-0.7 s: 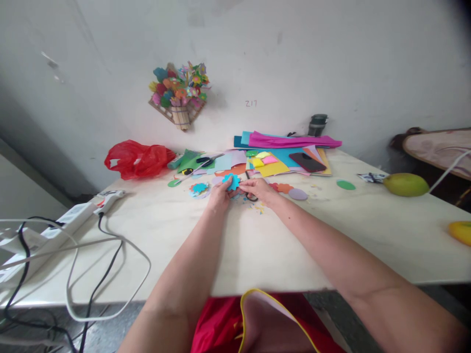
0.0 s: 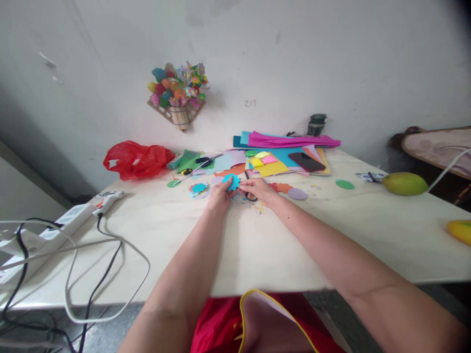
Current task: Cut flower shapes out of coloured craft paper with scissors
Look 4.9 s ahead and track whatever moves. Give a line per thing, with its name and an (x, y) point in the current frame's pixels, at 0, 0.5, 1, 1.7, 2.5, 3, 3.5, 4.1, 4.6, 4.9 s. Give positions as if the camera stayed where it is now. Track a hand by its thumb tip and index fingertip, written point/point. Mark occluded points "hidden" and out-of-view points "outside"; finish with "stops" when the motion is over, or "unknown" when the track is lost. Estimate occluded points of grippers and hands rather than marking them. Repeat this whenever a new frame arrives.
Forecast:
blue paper flower: (231, 182) (231, 183) (235, 182) (238, 180) (239, 179) (216, 186) (199, 190) stops
left hand: (233, 177)/(234, 180) (234, 176)/(233, 180) (240, 178)/(238, 182) stops
right hand: (235, 188)/(237, 187) (236, 188)/(236, 186) (240, 185)/(242, 187) (245, 181)/(247, 183) (247, 165)/(247, 178) (249, 168)/(249, 181) (248, 169)/(250, 181) (252, 186)/(248, 183) stops

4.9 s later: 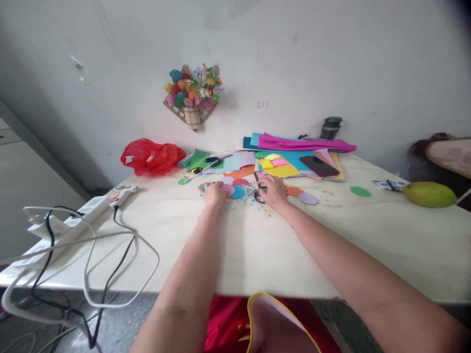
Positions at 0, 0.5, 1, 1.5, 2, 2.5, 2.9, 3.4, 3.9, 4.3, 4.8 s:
pink paper circle: (230, 190) (236, 183) (248, 189) (250, 191) (251, 191) (251, 192) (250, 191) (248, 191) (250, 192) hidden hidden
lavender paper flower: hidden (267, 181) (267, 181) (267, 181) (267, 181) (267, 181) (264, 178) (250, 186) (251, 189) stops
left hand: (226, 191)/(226, 185) (233, 178)/(230, 185) (248, 184)/(241, 189) (250, 191)/(245, 192) (251, 190)/(245, 192) (252, 189)/(246, 193) (252, 190)/(247, 190) (247, 190)/(245, 190) (250, 191)/(246, 190) (248, 180)/(248, 188) (252, 191)/(244, 193)
right hand: (262, 189)/(256, 184) (269, 180)/(265, 178) (277, 180)/(276, 178) (289, 184)/(279, 181) (277, 186)/(273, 181) (273, 184)/(270, 186) (266, 176)/(261, 174) (252, 186)/(249, 181) (251, 186)/(255, 184) (250, 186)/(256, 185) (252, 177)/(254, 183)

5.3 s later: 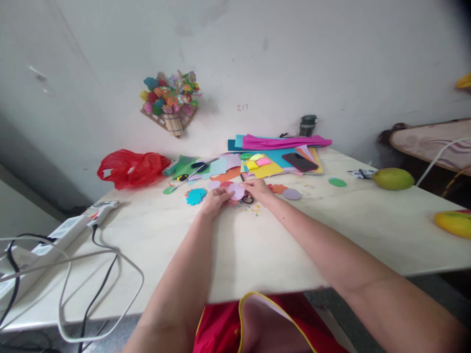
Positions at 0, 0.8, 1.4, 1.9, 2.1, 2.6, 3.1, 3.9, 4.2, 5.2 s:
left hand: (238, 192)/(233, 194) (237, 191)/(232, 194) (239, 196)/(234, 195) (237, 194)/(233, 194) (238, 192)/(233, 195) (237, 192)/(233, 194) (237, 191)/(233, 195) (228, 182)/(231, 185) (236, 191)/(236, 190) (240, 186)/(239, 192)

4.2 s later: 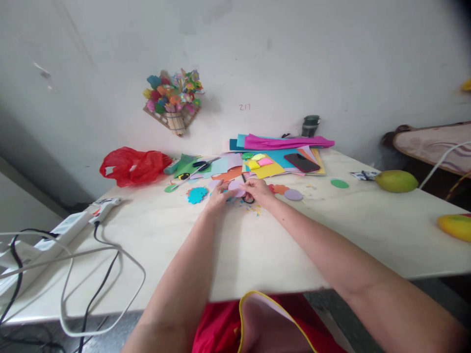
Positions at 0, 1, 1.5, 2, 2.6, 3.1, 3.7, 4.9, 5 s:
lavender paper flower: (237, 187) (236, 184) (237, 185) (236, 185) (232, 185) (226, 184) (220, 181) stops
left hand: (238, 191)/(237, 190) (242, 185)/(241, 191) (244, 184)/(239, 191) (243, 184)/(240, 188) (238, 183)/(236, 186) (233, 181)/(230, 183) (226, 179)/(223, 181) stops
right hand: (235, 185)/(244, 190) (236, 182)/(243, 188) (236, 182)/(244, 189) (236, 182)/(243, 189) (249, 186)/(249, 185) (248, 190)/(248, 188) (250, 197)/(241, 191) (235, 189)/(240, 195) (235, 190)/(239, 196)

